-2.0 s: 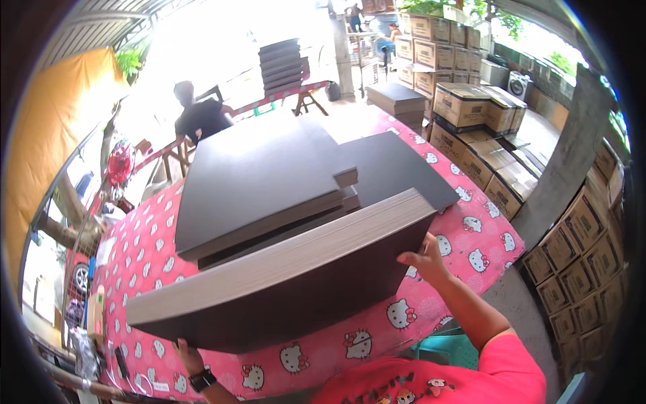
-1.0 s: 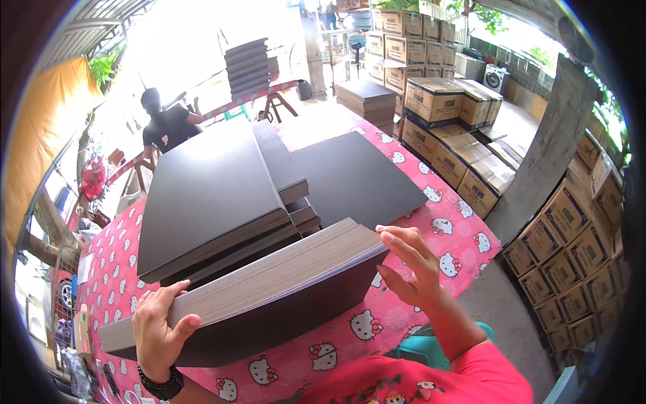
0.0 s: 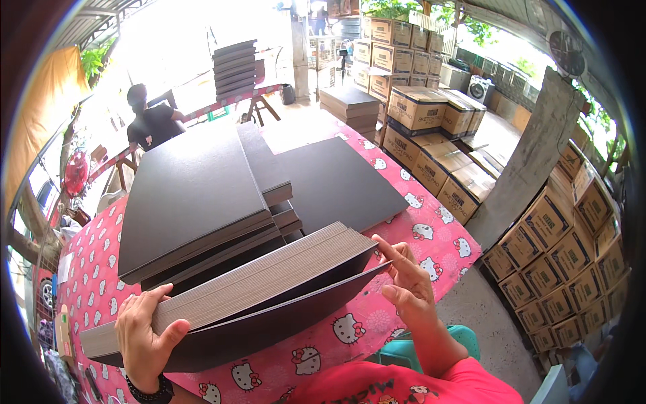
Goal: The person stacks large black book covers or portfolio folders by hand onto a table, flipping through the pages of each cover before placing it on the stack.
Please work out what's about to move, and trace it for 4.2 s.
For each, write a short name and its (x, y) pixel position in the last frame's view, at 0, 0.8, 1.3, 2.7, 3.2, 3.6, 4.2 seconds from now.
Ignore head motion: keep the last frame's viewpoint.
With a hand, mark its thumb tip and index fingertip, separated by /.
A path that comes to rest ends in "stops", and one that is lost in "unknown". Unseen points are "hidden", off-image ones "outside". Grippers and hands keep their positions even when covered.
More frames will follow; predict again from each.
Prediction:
left hand: (192, 324)/(163, 289) (180, 312)/(164, 289) (179, 311)/(165, 290) (179, 309)/(167, 289) (177, 307)/(167, 291) (175, 305)/(170, 294) (174, 301)/(169, 291)
right hand: (380, 292)/(378, 239) (388, 295)/(376, 241) (396, 290)/(375, 234) (411, 277)/(371, 233) (414, 271)/(368, 233) (396, 284)/(366, 245) (401, 276)/(365, 228)

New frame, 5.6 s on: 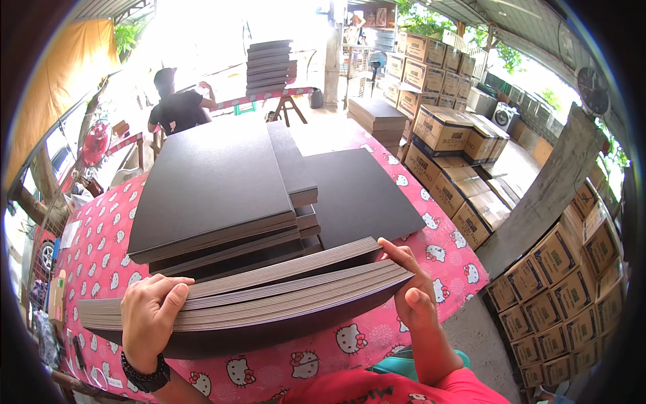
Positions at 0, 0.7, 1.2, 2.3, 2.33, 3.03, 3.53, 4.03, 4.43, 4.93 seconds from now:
thick stack of black boards: (257, 303) (263, 301) (266, 301) (265, 301) (265, 301) (269, 300) (268, 308) (260, 312) (264, 318) (262, 327)
thin bunch of black boards: hidden hidden hidden hidden hidden hidden hidden (244, 267) (247, 267) (300, 222)
left hand: (183, 285)/(187, 285) (183, 285)/(185, 286) (180, 283)/(184, 287) (182, 285)/(184, 288) (182, 285)/(184, 288) (182, 285)/(183, 287) (186, 297)/(182, 282) (222, 360)/(195, 303) (220, 360)/(188, 309) (222, 360)/(180, 330)
right hand: (414, 295)/(385, 242) (399, 308)/(383, 246) (396, 310)/(384, 248) (399, 305)/(381, 246) (399, 305)/(381, 246) (398, 305)/(377, 244) (405, 248)/(368, 249) (362, 226)/(351, 228) (347, 226)/(345, 229) (384, 191)/(388, 192)

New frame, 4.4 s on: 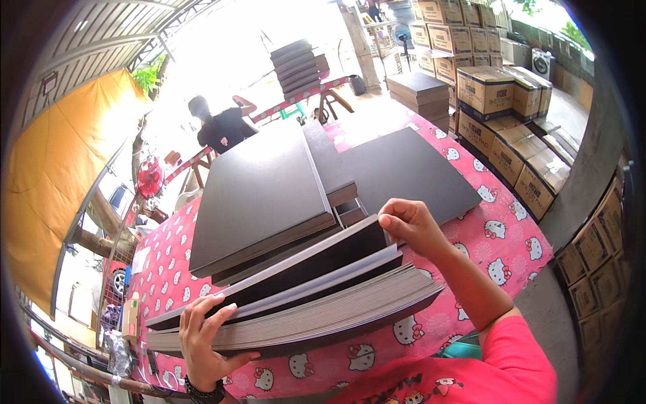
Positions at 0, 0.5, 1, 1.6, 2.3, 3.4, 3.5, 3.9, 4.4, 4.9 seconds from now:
thick stack of black boards: (303, 315) (306, 323) (307, 329) (313, 339) (277, 338) (287, 302) (259, 279) (191, 145) (263, 184) (259, 176)
thin bunch of black boards: (283, 271) (322, 225) (454, 175) (477, 192) (379, 190) stops
left hand: (262, 353)/(232, 311) (266, 354)/(231, 329) (265, 361)/(230, 336) (267, 371)/(236, 349) (261, 354)/(231, 323) (234, 353)/(223, 340) (205, 342)/(196, 328) (125, 178)/(135, 189) (194, 197)/(196, 207) (185, 311)/(196, 304)
right hand: (378, 220)/(379, 222) (407, 178)/(413, 177) (587, 203)/(580, 201) (538, 207)/(536, 212) (457, 229)/(436, 201) (422, 282)/(424, 259) (424, 273)/(426, 251) (289, 65)/(327, 78) (318, 128)/(347, 130) (430, 293)/(429, 292)

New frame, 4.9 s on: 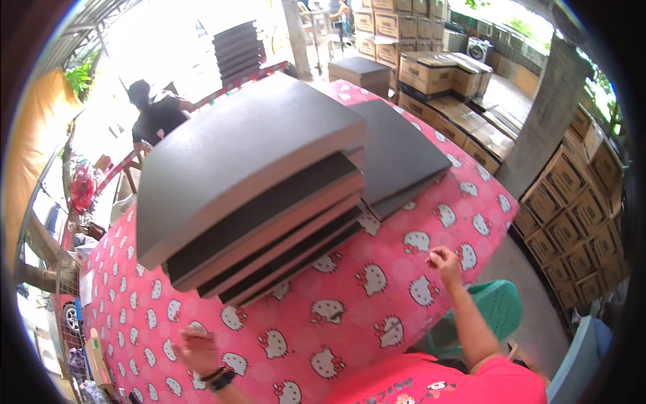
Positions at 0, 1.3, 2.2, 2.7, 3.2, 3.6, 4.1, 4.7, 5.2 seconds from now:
thin bunch of black boards: (396, 149) (394, 134) (382, 141) (435, 162) (480, 269) (454, 329) (440, 304) hidden hidden
stack of black boards: (404, 198) (404, 198) (393, 204) (404, 218) (426, 274) (430, 322) (420, 300) (337, 259) (328, 266)
left hand: (170, 345)/(183, 333) (380, 213)/(357, 212) (412, 230)/(401, 230) (434, 223)/(428, 227) (426, 325)/(410, 319) (396, 399)/(390, 388) (383, 375)/(365, 371) (244, 374)/(216, 360) (226, 360)/(223, 343)
right hand: (432, 253)/(430, 253) (426, 164)/(425, 167) (426, 154)/(423, 164) (464, 201)/(462, 208) (519, 259)/(510, 250) (466, 251)/(469, 233) (455, 224)/(453, 221) (447, 209)/(440, 197) (441, 214)/(416, 198)

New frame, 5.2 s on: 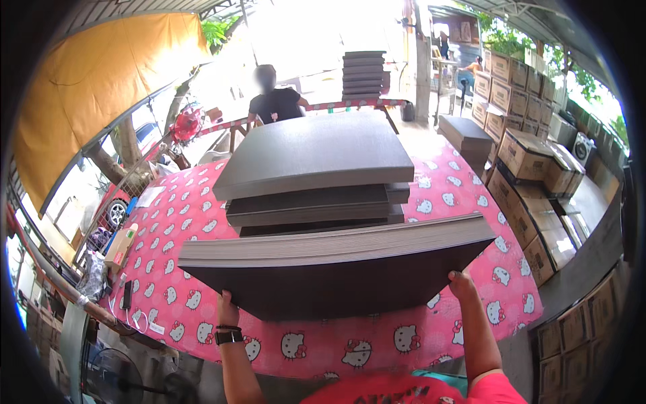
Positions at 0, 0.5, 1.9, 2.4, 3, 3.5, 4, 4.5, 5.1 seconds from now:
stack of black boards: (338, 268) (343, 264) (359, 256) (373, 252) stops
left hand: (224, 290)/(231, 282) (222, 287)/(214, 279) (323, 221)/(315, 202) (318, 230)/(314, 208) stops
right hand: (447, 272)/(437, 253) (451, 268)/(445, 261) (484, 251)/(486, 221) (475, 271)/(489, 234) (479, 273)/(490, 237) (487, 266)/(487, 225) (492, 267)/(492, 236) (491, 254)/(485, 218) (493, 256)/(485, 222)

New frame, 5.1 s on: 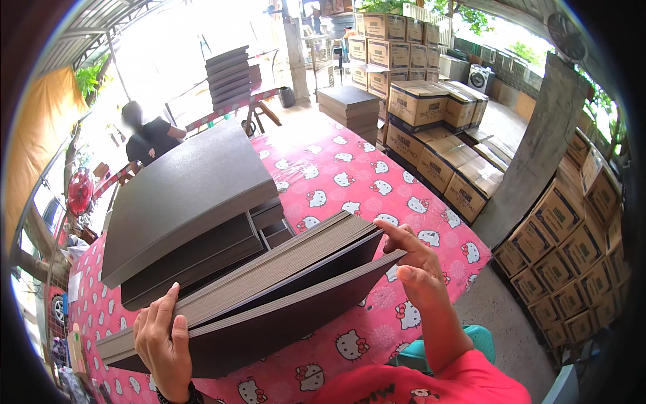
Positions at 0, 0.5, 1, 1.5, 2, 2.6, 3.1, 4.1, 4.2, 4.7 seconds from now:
right hand: (398, 274)/(379, 222) (401, 273)/(379, 225) (400, 272)/(377, 224) (402, 264)/(373, 216) (410, 263)/(374, 220) (386, 274)/(375, 233) (388, 269)/(368, 223) (387, 270)/(373, 231) (389, 270)/(372, 234) (395, 269)/(365, 220)

